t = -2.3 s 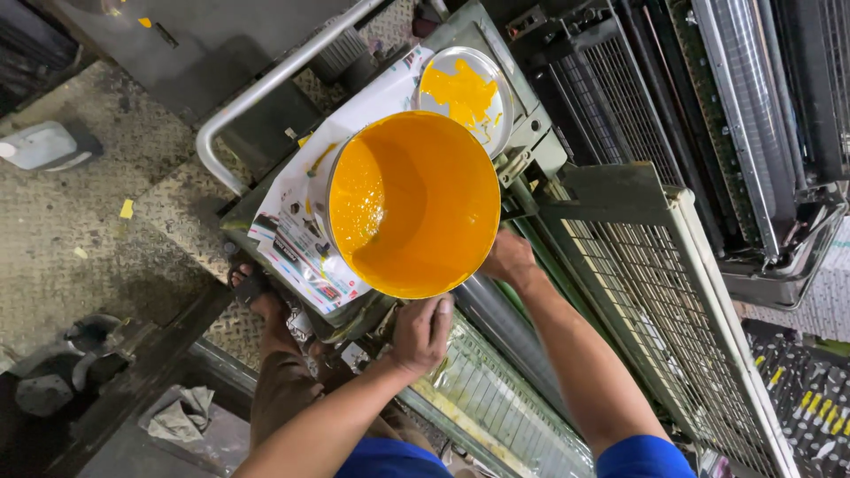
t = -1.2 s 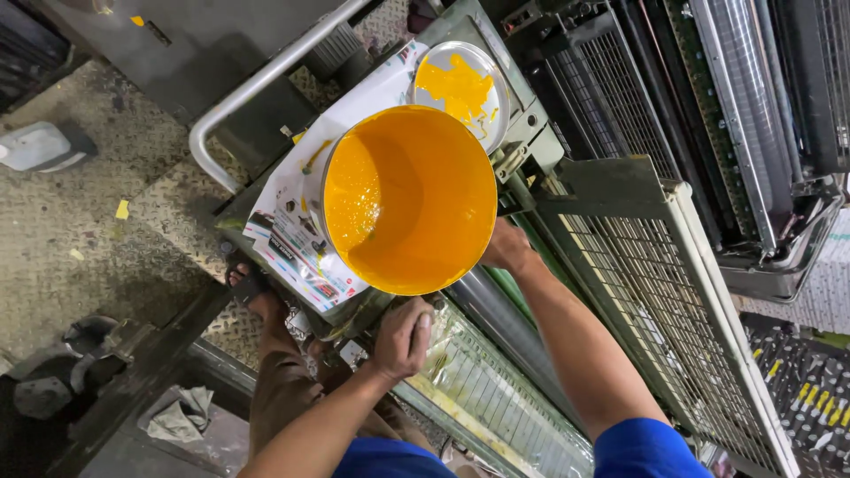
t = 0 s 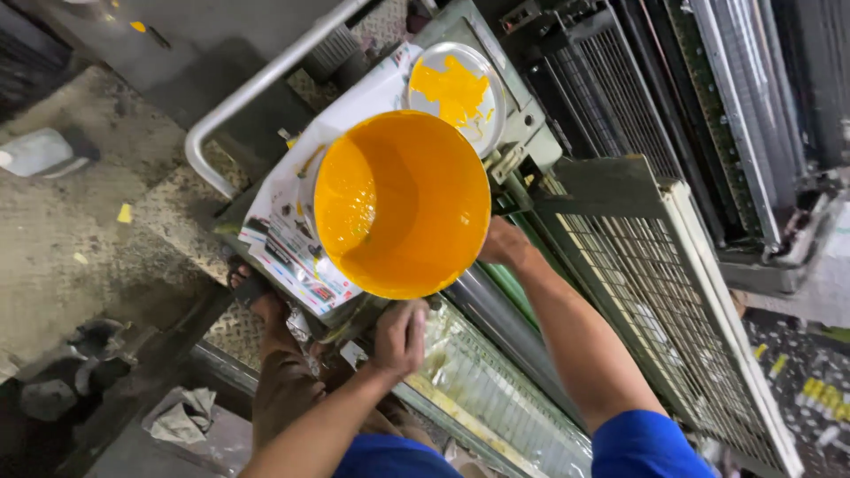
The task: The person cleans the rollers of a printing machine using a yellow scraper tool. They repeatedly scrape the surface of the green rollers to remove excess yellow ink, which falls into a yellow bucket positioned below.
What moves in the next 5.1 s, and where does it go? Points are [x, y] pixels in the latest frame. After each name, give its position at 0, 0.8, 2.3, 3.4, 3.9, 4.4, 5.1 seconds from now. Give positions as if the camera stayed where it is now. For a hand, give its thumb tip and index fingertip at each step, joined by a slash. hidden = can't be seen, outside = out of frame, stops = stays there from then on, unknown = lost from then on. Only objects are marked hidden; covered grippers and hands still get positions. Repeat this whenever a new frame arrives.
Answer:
small yellow-tipped scraper: hidden hidden [498, 145] [493, 146] [491, 156] [506, 161] hidden
left hand: [425, 315]/[431, 318] [455, 294]/[458, 296] [424, 307]/[426, 308] [424, 307]/[427, 309] [425, 307]/[427, 309] [425, 307]/[429, 307] [432, 278]/[442, 289]
right hand: [464, 244]/[464, 227] [465, 241]/[463, 229] [494, 149]/[507, 116] [498, 140]/[503, 120] [502, 141]/[510, 132] [511, 169]/[521, 140] [469, 250]/[456, 243]

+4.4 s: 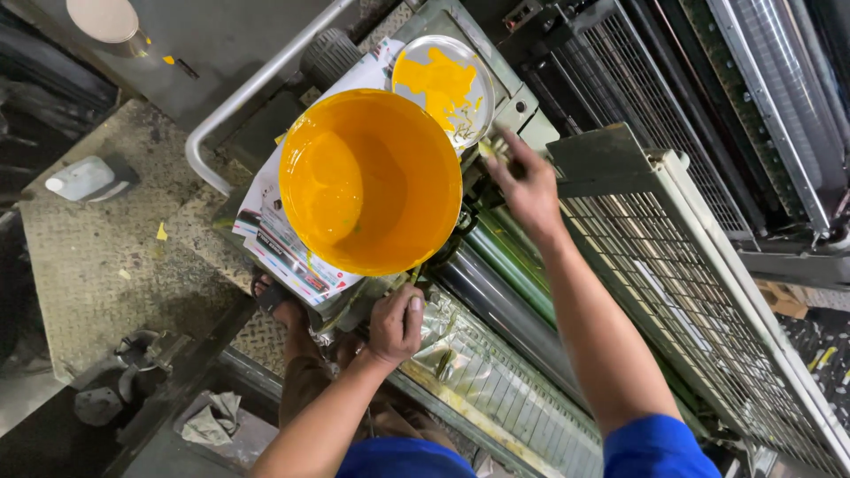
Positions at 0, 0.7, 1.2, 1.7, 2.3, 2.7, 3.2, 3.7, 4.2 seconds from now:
small yellow-tipped scraper: [489, 151] hidden hidden hidden hidden hidden [479, 269] [477, 309] [468, 313]
left hand: [419, 301]/[424, 302] [422, 272]/[434, 282] [421, 271]/[431, 279] [413, 276]/[424, 287] [403, 272]/[414, 286] [382, 268]/[392, 284] [407, 267]/[417, 286] [390, 392]/[378, 376] [337, 365]/[333, 365]
right hand: [493, 158]/[503, 129] [468, 246]/[456, 241] [466, 247]/[463, 249] [467, 246]/[463, 248] [474, 247]/[458, 242] [499, 268]/[495, 254] [483, 272]/[487, 264] [481, 315]/[484, 308] [480, 329]/[481, 318]

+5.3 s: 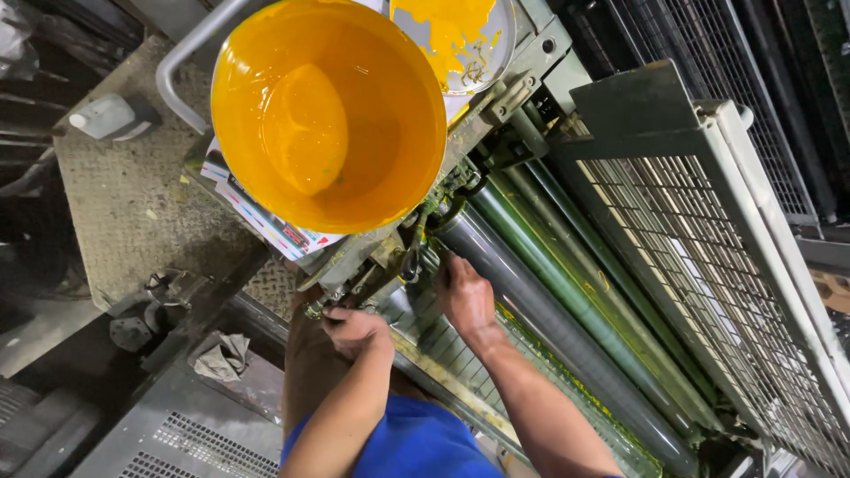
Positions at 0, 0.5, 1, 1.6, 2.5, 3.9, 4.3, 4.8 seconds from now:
right hand: [443, 268]/[448, 266] [441, 271]/[436, 245] [456, 272]/[447, 247] [452, 273]/[444, 248] [442, 272]/[434, 248] [437, 261]/[438, 246] [442, 271]/[443, 242] [448, 221]/[446, 214]

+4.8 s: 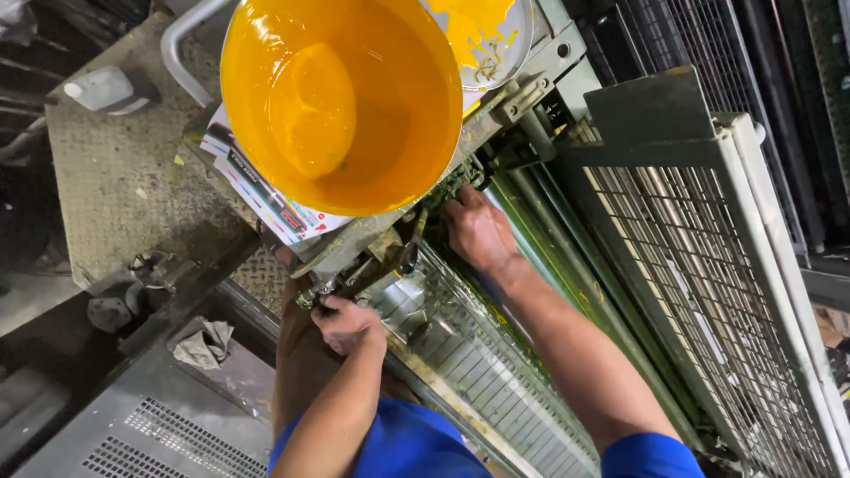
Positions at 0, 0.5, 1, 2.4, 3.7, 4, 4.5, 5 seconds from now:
right hand: [453, 220]/[452, 214] [444, 216]/[444, 210] [447, 217]/[439, 210] [445, 218]/[439, 205] [434, 225]/[432, 215] [442, 218]/[444, 209] [433, 222]/[446, 215] [447, 209]/[453, 208]

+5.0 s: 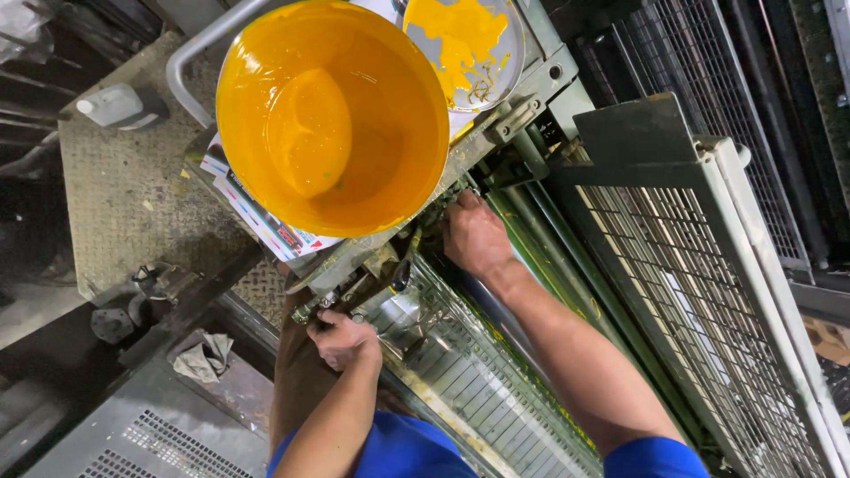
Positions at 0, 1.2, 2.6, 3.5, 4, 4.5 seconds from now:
small yellow-tipped scraper: hidden hidden [451, 267] [421, 290] stops
left hand: [321, 311]/[314, 322] [321, 310]/[313, 321] [321, 309]/[311, 321] [397, 308]/[397, 281] [414, 243]/[391, 218] [396, 216]/[393, 229]
right hand: [446, 221]/[452, 220] [431, 230]/[439, 226] [469, 281]/[472, 282] [437, 312]/[443, 304] stops

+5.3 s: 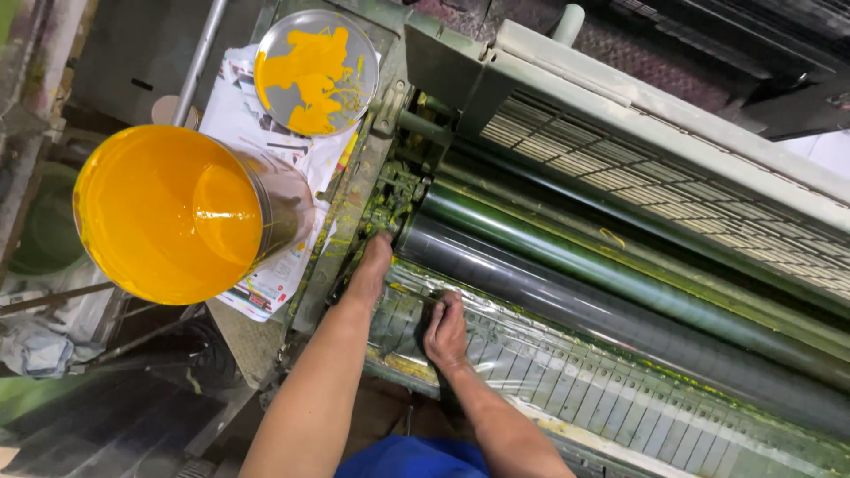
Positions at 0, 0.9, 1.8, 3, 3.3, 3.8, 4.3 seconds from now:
left hand: [386, 233]/[397, 240] [390, 237]/[397, 237] [387, 229]/[393, 228] [388, 260]/[387, 253] [387, 269]/[379, 245] [388, 253]/[386, 239] [390, 264]/[395, 246]

